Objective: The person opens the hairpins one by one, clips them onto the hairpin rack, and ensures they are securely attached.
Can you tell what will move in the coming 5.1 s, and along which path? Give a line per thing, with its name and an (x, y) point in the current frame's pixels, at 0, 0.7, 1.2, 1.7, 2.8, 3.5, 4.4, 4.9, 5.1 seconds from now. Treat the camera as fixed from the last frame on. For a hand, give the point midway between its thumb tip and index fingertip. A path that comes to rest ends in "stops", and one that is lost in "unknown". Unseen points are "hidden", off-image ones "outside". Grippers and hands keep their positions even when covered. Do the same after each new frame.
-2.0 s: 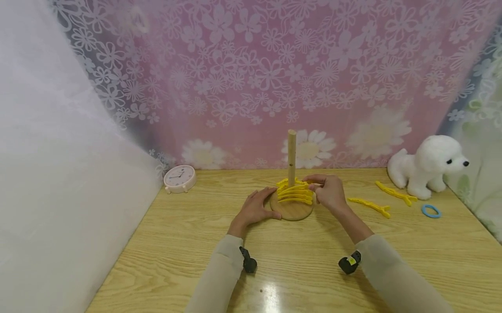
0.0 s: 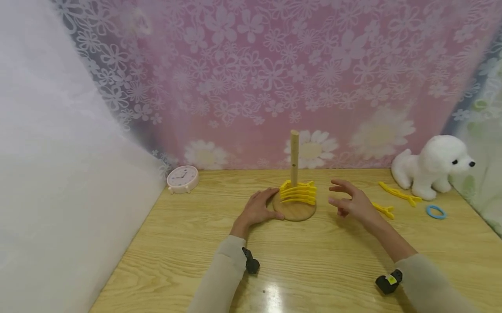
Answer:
yellow hair clip: (380, 208) (380, 208) (380, 208) (378, 204) (365, 191) (336, 178) (305, 179) (300, 180) (299, 181)
right hand: (334, 189) (391, 200) (391, 208) (395, 208) (379, 193) (351, 179) (324, 176) (317, 176) (316, 177)

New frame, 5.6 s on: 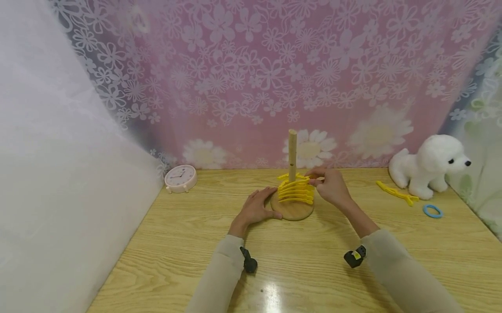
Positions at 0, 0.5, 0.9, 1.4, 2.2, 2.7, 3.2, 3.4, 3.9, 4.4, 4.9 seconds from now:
yellow hair clip: (398, 193) (398, 193) (398, 193) (398, 193) (398, 193) (397, 193) (389, 194) (385, 194) (379, 200) (373, 198) (370, 199)
right hand: (312, 179) (312, 181) (312, 182) (329, 184) (394, 189) (410, 197) (402, 197) (401, 194) (392, 199) (387, 203) (384, 204)

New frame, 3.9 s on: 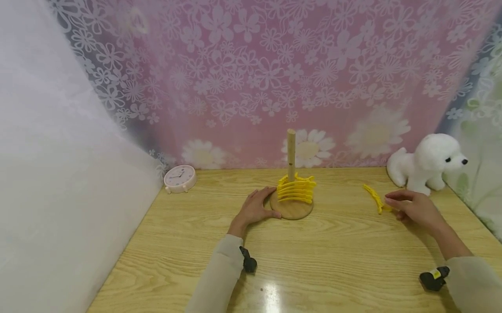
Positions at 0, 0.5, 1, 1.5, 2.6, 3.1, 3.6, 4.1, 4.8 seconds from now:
yellow hair clip: (376, 199) (371, 197) (368, 197) (366, 199) (354, 179) (333, 169) (312, 170) (301, 172) (295, 175)
right hand: (389, 198) (385, 202) (382, 202) (381, 203) (368, 177) (350, 170) (330, 169) (317, 171) (311, 173)

